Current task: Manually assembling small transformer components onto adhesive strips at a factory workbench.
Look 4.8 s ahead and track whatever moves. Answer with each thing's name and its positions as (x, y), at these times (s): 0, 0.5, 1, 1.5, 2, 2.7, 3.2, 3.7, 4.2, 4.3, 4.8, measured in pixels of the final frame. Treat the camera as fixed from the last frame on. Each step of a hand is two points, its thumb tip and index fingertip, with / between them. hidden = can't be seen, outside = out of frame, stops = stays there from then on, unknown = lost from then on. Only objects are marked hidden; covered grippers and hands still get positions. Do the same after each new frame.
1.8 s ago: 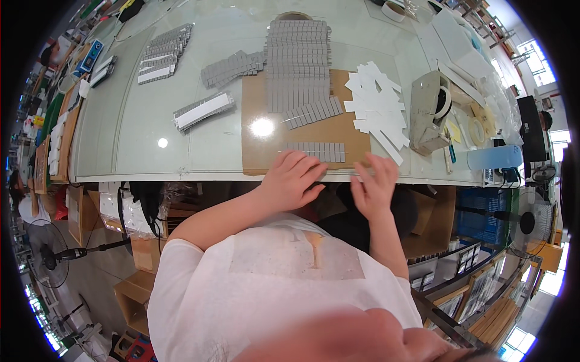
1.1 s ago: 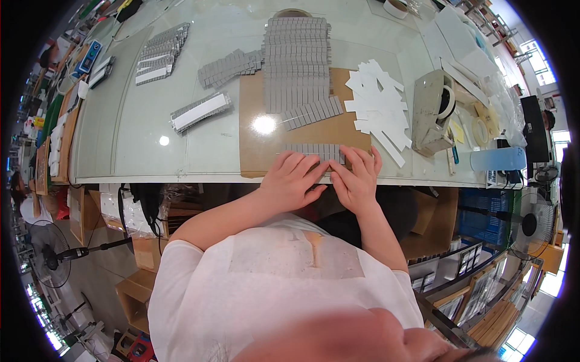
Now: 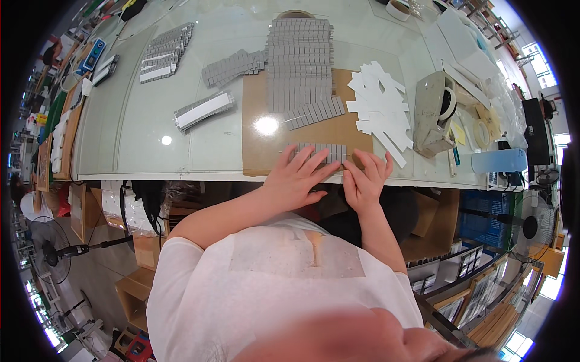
white paper strip: (391, 150) (391, 150) (388, 155) (385, 183) (284, 192) (282, 193) (318, 153) (318, 152) (315, 153) stops
left hand: (322, 192)/(335, 166) (320, 192)/(336, 165) (281, 184)/(286, 166) (284, 186)/(289, 165) stops
right hand: (346, 171)/(346, 163) (345, 171)/(346, 164) (382, 181)/(392, 165) (399, 179)/(397, 172) (313, 180)/(305, 173) (313, 176)/(308, 171) (351, 148)/(350, 145) (350, 149)/(351, 146) (348, 150)/(349, 147) (347, 150)/(348, 148) (343, 150)/(344, 148)

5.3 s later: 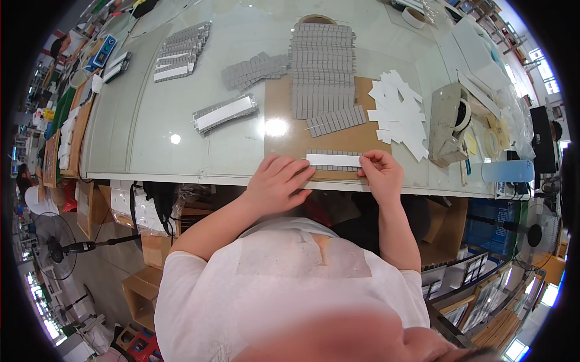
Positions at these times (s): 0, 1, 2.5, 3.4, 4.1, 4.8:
left hand: (304, 190)/(310, 171) (302, 190)/(310, 172) (302, 189)/(310, 172) (300, 189)/(307, 172) (300, 190)/(306, 175) (317, 206)/(313, 200)
right hand: (361, 158)/(362, 155) (371, 166)/(376, 168) (368, 168)/(367, 161) (464, 149)/(468, 150) (467, 165)/(466, 163) (324, 207)/(325, 200)

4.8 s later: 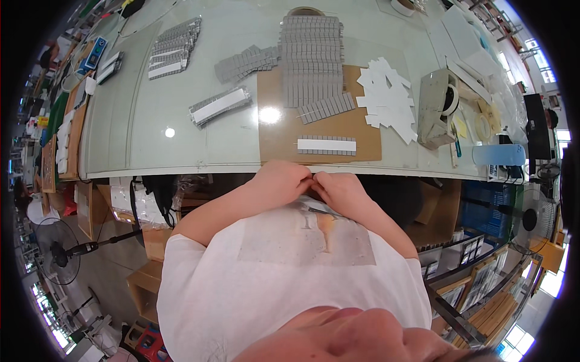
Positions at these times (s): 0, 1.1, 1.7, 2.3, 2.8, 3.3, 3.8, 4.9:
solar cell strip, gray back and blue front: (327, 145) (327, 145) (327, 145) (327, 145) (326, 146) (326, 144) (326, 145) (336, 165)
white paper strip: (327, 145) (327, 145) (327, 145) (327, 145) (326, 145) (327, 143) (326, 144) (334, 166)
piece of clear tape: hidden (348, 162) (344, 163) (329, 149) hidden hidden hidden hidden
left hand: (311, 188)/(307, 183) (327, 175)/(345, 157) (323, 164)/(323, 160) (310, 150)/(305, 144) (309, 150)/(301, 147) (309, 149)/(301, 147) (285, 153)/(277, 149) (285, 170)/(291, 144)
right hand: (318, 189)/(319, 182) (352, 169)/(353, 166) (362, 162)/(362, 159) (349, 152)/(354, 155) (348, 154)/(353, 150) (351, 167)/(360, 151) (342, 168)/(350, 151) (340, 176)/(343, 168)

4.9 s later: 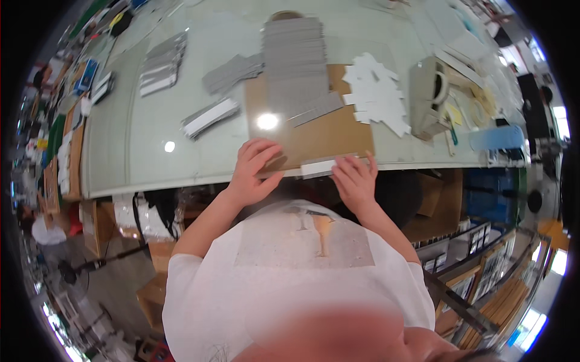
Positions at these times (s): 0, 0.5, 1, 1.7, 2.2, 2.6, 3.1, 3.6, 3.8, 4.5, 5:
solar cell strip, gray back and blue front: (329, 166) (315, 161) (300, 173) (303, 180) stops
small teal-handled snips: (453, 134) (453, 134) (441, 119) (341, 171) (337, 173) stops
left hand: (278, 175)/(280, 149) (312, 162)/(314, 154) (304, 172)/(307, 163) (308, 178)/(315, 163) (306, 177)/(312, 163) (306, 178)/(314, 165) stops
right hand: (334, 176)/(335, 167) (375, 160)/(380, 157) (441, 126)/(445, 131) (346, 168)/(331, 168) (340, 167)/(329, 174) (339, 166)/(336, 186) (337, 168)/(339, 189) (336, 167)/(337, 187) (336, 167)/(335, 186) (336, 168)/(324, 171) (334, 168)/(336, 188)

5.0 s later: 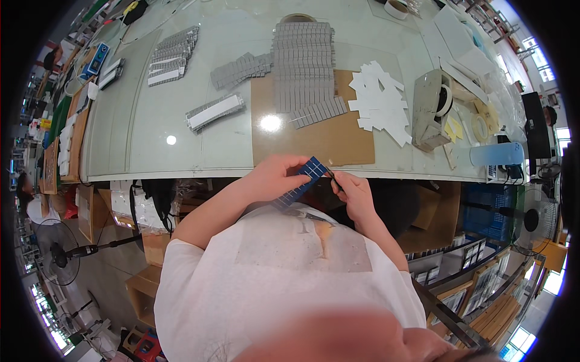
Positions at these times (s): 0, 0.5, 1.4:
right hand: (336, 173)/(336, 192) (337, 174)/(329, 175) (335, 173)/(326, 181)

